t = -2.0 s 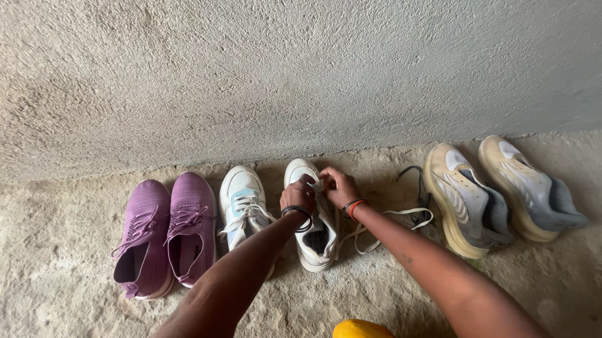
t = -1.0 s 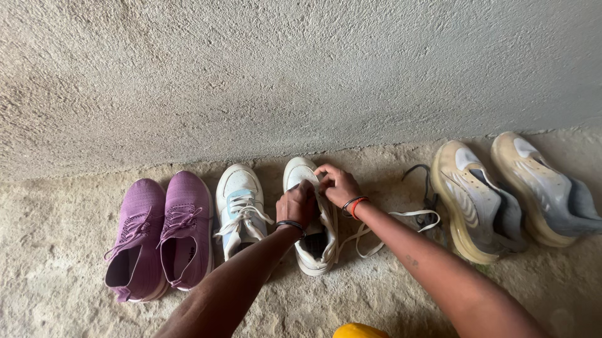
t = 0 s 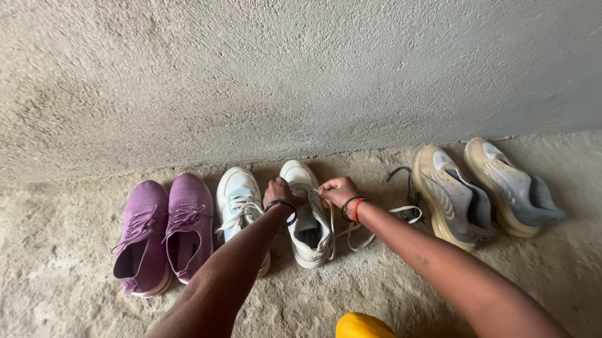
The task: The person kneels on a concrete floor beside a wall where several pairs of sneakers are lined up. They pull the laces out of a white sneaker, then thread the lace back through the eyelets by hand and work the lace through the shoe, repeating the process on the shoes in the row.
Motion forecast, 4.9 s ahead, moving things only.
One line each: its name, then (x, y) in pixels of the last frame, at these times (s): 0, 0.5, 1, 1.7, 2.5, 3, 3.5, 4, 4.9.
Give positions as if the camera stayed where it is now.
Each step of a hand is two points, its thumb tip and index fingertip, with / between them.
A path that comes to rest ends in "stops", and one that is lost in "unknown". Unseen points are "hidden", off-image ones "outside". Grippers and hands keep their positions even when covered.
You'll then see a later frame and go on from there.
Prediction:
white shoelace: (333, 218) (380, 211) (375, 213) (375, 214) (375, 213) (382, 212) (386, 209) (327, 199) (359, 132)
left hand: (304, 202)/(281, 183) (293, 198)/(285, 190) (295, 197)/(286, 193) (285, 190)/(288, 189) (288, 188)/(287, 186) (282, 186)/(279, 179) (295, 177)/(281, 172) (296, 188)/(294, 181) (293, 186)/(290, 182)
right hand: (321, 194)/(320, 194) (300, 195)/(300, 195) (297, 194)/(298, 195) (297, 194)/(297, 195) (300, 196)/(298, 195) (295, 188)/(293, 184) (293, 186)/(292, 184) (287, 132)/(290, 133) (515, 1)/outside

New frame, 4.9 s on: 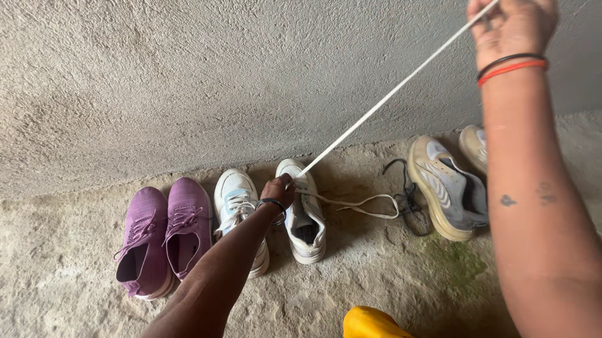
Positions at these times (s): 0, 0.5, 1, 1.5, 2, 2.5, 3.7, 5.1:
white shoelace: (353, 130) (381, 126) (406, 123) (353, 176) (296, 191) (279, 174) (261, 171) (338, 213)
left hand: (294, 185)/(291, 182) (294, 187)/(291, 182) (288, 181)/(287, 182) (273, 163)/(275, 166) (268, 108)/(271, 112) (215, 97)/(216, 104) (303, 204)/(277, 187) (284, 195)/(289, 187)

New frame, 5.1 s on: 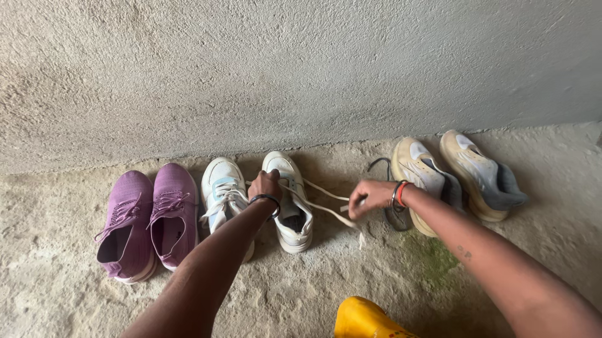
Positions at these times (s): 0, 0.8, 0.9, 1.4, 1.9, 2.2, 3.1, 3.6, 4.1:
white shoelace: (327, 202) (295, 119) (290, 116) (346, 166) (339, 212) (341, 218) (339, 230) stops
left hand: (275, 184)/(280, 176) (289, 137)/(291, 139) (274, 137)/(275, 138) (299, 176)/(298, 176) (295, 188)/(291, 187) (291, 191)/(293, 182) (288, 178)/(291, 178) (293, 178)/(291, 174) (294, 177)/(292, 175)
right hand: (355, 216)/(354, 212) (314, 91)/(307, 77) (328, 82)/(321, 73) (401, 100)/(405, 93) (320, 168)/(319, 165) (309, 176)/(304, 174) (302, 181)/(301, 178) stops

